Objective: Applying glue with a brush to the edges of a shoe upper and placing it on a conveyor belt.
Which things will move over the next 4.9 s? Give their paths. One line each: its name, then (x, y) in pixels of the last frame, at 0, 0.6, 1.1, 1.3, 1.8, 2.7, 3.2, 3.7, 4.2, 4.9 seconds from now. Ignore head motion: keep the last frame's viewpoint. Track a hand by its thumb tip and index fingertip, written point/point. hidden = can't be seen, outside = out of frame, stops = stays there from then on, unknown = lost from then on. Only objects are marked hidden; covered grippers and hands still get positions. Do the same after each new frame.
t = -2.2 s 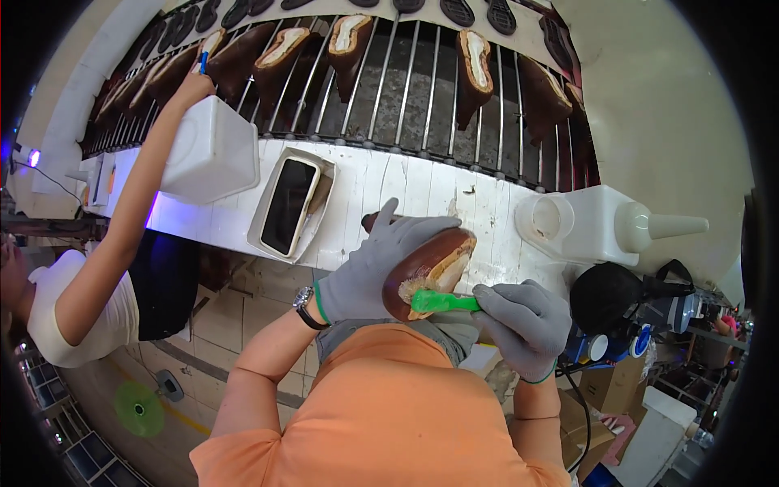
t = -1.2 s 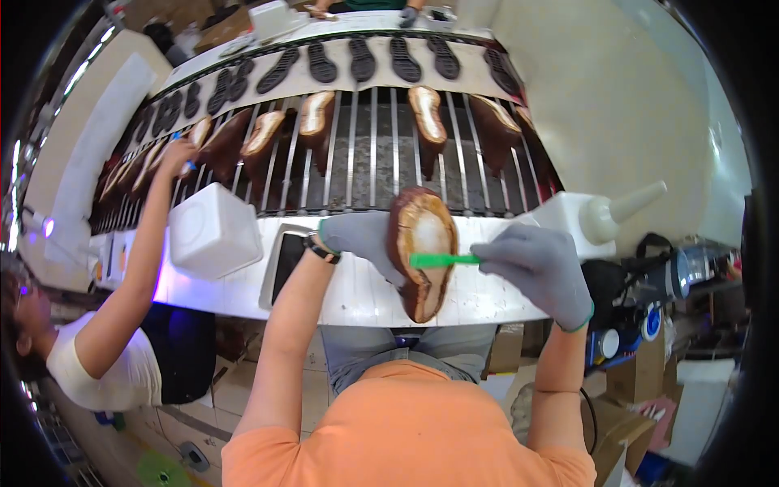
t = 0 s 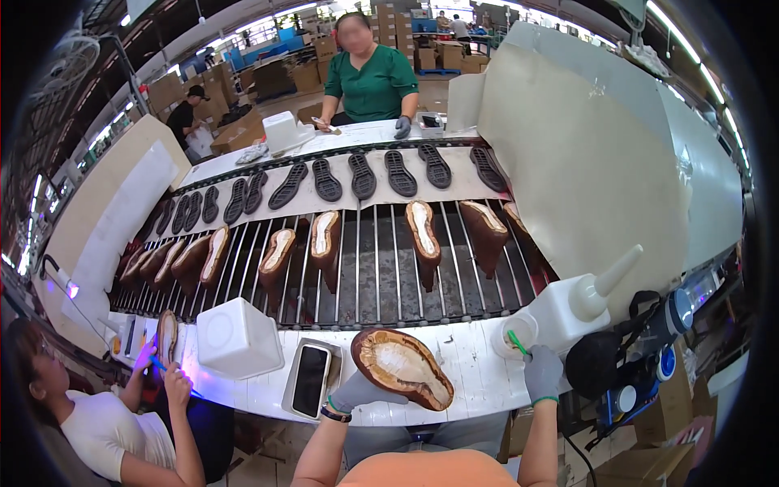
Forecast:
brown leather boot upper: (403, 368) (406, 373) (406, 376) (403, 375) (407, 374) (399, 386) (398, 388) (400, 389) (400, 381) (394, 377)
left hand: (402, 395)/(400, 347) (405, 402)/(402, 353) (404, 402)/(402, 359) (403, 402)/(403, 359) (408, 402)/(408, 355) (375, 405)/(381, 365) (367, 384)/(381, 364) (373, 398)/(382, 365) (366, 380)/(385, 362) (399, 397)/(401, 362)
right hand: (525, 356)/(531, 357) (527, 354)/(531, 355) (537, 346)/(543, 345) (541, 337)/(547, 335) (469, 269)/(465, 242) (537, 284)/(538, 272) stops

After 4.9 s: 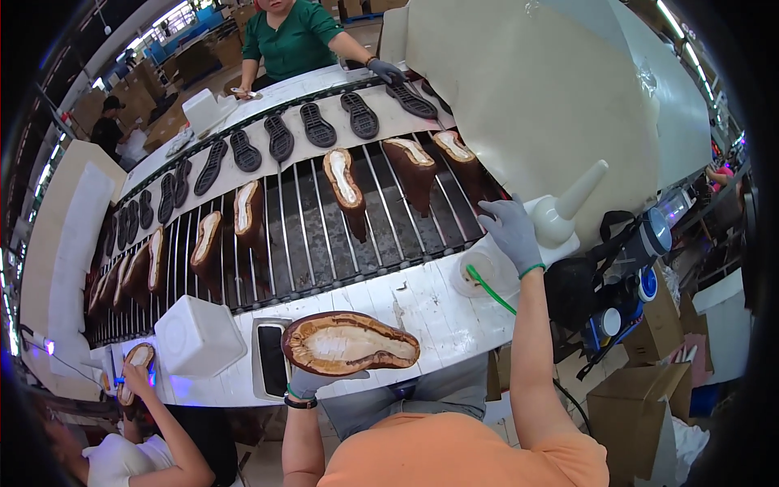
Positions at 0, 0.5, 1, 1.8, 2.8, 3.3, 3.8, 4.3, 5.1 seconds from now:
brown leather boot upper: (349, 343) (358, 326) (364, 331) (370, 335) (369, 338) (367, 340) (367, 342) (367, 339) (366, 335)
left hand: (359, 364)/(355, 326) (372, 360)/(353, 310) (378, 357)/(358, 312) (383, 364)/(365, 317) (378, 364)/(362, 319) (379, 366)/(362, 321) (380, 370)/(362, 323) (379, 362)/(367, 320) (383, 368)/(364, 321)
right hand: (482, 217)/(484, 206) (459, 150)/(435, 185) (363, 112)/(369, 168) (370, 179)/(382, 211) (349, 214)/(370, 238) (345, 219)/(366, 241) (356, 225)/(374, 245) (372, 213)/(387, 230) unknown

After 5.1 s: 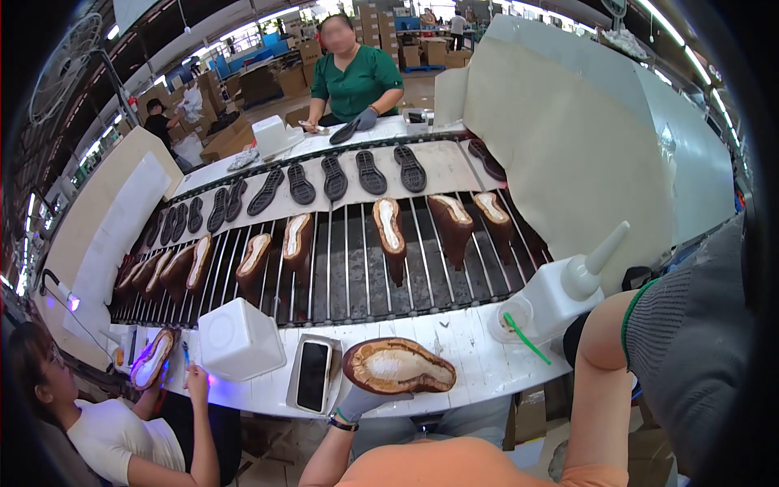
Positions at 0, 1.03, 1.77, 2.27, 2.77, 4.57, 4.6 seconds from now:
brown leather boot upper: (398, 366) (383, 356) (398, 375) (386, 369) (379, 382) (375, 364) (374, 364)
green glue brush: (526, 338) (526, 338) (526, 338) (526, 338) (526, 338) (510, 339) (508, 339)
left hand: (408, 398)/(398, 355) (433, 303)/(419, 259) (427, 391)/(411, 350) (428, 377)/(413, 336) (452, 332)/(441, 290) (347, 359)/(367, 345) (350, 359)/(369, 345)

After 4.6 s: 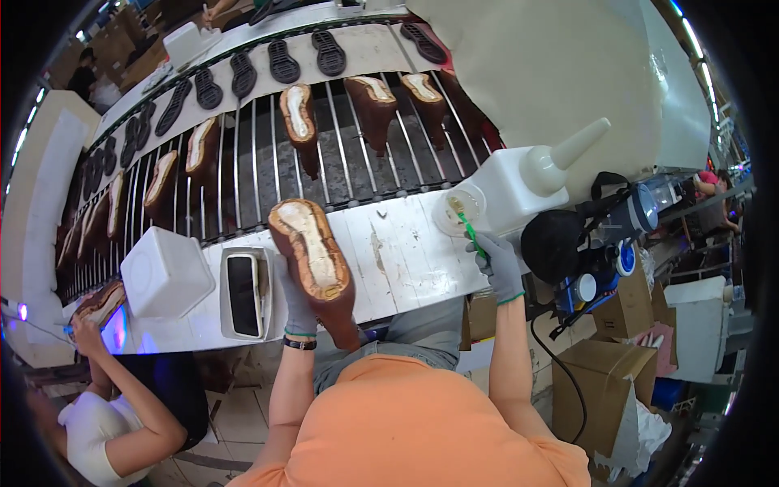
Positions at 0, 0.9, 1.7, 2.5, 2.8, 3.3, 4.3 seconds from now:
brown leather boot upper: (315, 263) (352, 251) (361, 246) (337, 253) (326, 253) (317, 246) (343, 264)
green glue brush: (470, 231) (386, 246) (342, 143) (343, 219) (355, 249) (345, 251) (384, 295)
left hand: (288, 261)/(308, 241) (318, 242)/(336, 214) (374, 274)/(337, 215) (325, 257)/(323, 219) (305, 255)/(311, 222) (282, 240)/(296, 214) (310, 222)/(340, 218)
right hand: (479, 236)/(472, 232) (429, 249)/(413, 228) (401, 157)/(390, 136) (405, 197)/(382, 184) (409, 227)/(389, 215) (404, 226)/(381, 212) (433, 264)/(408, 252)

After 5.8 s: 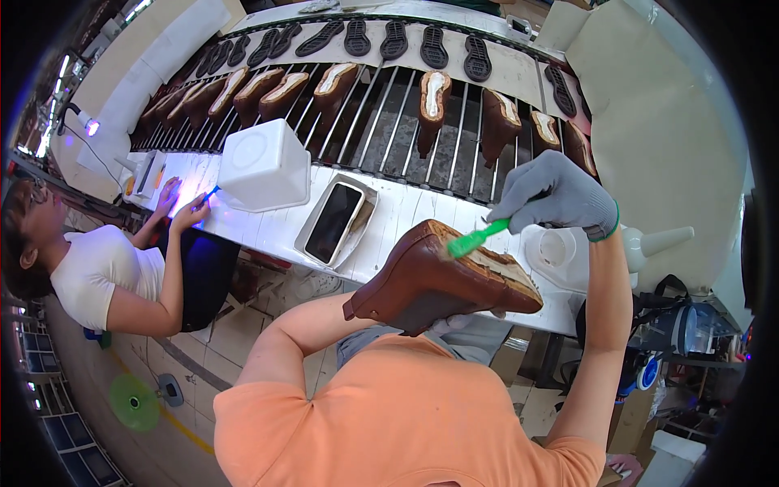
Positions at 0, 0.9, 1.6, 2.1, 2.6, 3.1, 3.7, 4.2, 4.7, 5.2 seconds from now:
brown leather boot upper: (441, 278) (443, 242) (435, 222) (434, 203) (438, 212) (448, 235) (424, 203) (372, 154) (363, 96) (368, 99)
green glue brush: (478, 236) (504, 224) (494, 220) (484, 198) (499, 238) (521, 280) (520, 276) (520, 277) (519, 274) (517, 283)
left hand: (481, 278)/(489, 285) (453, 200)/(465, 196) (413, 170)/(434, 180) (408, 161)/(414, 156) (419, 176)/(423, 169) (440, 284)/(432, 226) (408, 250)/(398, 209) (360, 180)/(354, 178) (362, 129)/(348, 124) (465, 97)/(465, 111)
right hand: (513, 233)/(497, 212) (537, 232)/(526, 208) (528, 229)/(519, 212) (519, 215)/(511, 197) (524, 236)/(515, 224) (520, 291)/(505, 286) (521, 284)/(505, 281) (522, 287)/(507, 281) (520, 286)/(506, 281) (519, 293)/(503, 290)

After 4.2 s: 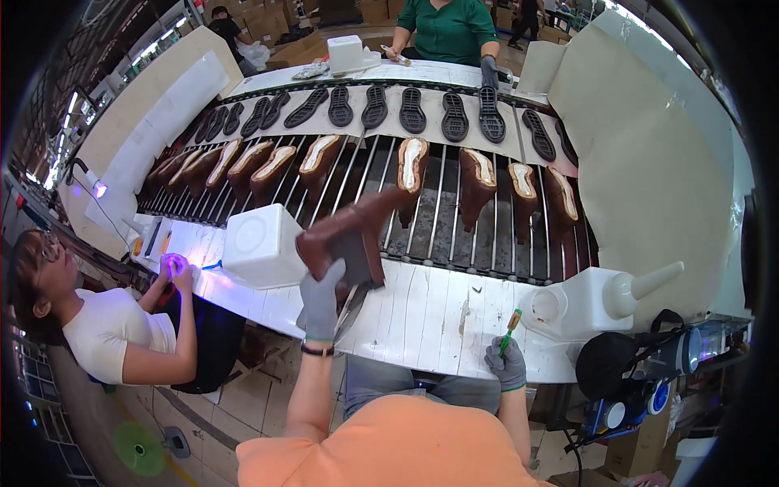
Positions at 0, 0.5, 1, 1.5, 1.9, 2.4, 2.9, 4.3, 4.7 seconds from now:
brown leather boot upper: (348, 239) (346, 170) stops
green glue brush: (508, 335) (507, 333) (506, 341) (501, 353) (503, 339) (510, 331) (549, 313) (544, 306) (457, 367)
brown leather boot upper: (477, 181) (477, 181) (477, 181) (485, 192) (488, 208) (420, 282) (412, 333) (438, 342) (447, 342)
left hand: (342, 262)/(337, 259) (348, 202)/(335, 197) (442, 161)/(445, 174) (468, 153)/(476, 157) (484, 177)/(489, 189) (447, 308)/(430, 273) (414, 346)/(405, 318) (448, 341)/(431, 313) (458, 351)/(433, 325)
right hand: (511, 344)/(495, 340) (509, 343)/(494, 340) (507, 350)/(492, 349) (499, 354)/(483, 359) (507, 347)/(489, 342) (507, 339)/(498, 329) (548, 331)/(553, 324) (540, 327)/(532, 318) (477, 377)/(476, 360)

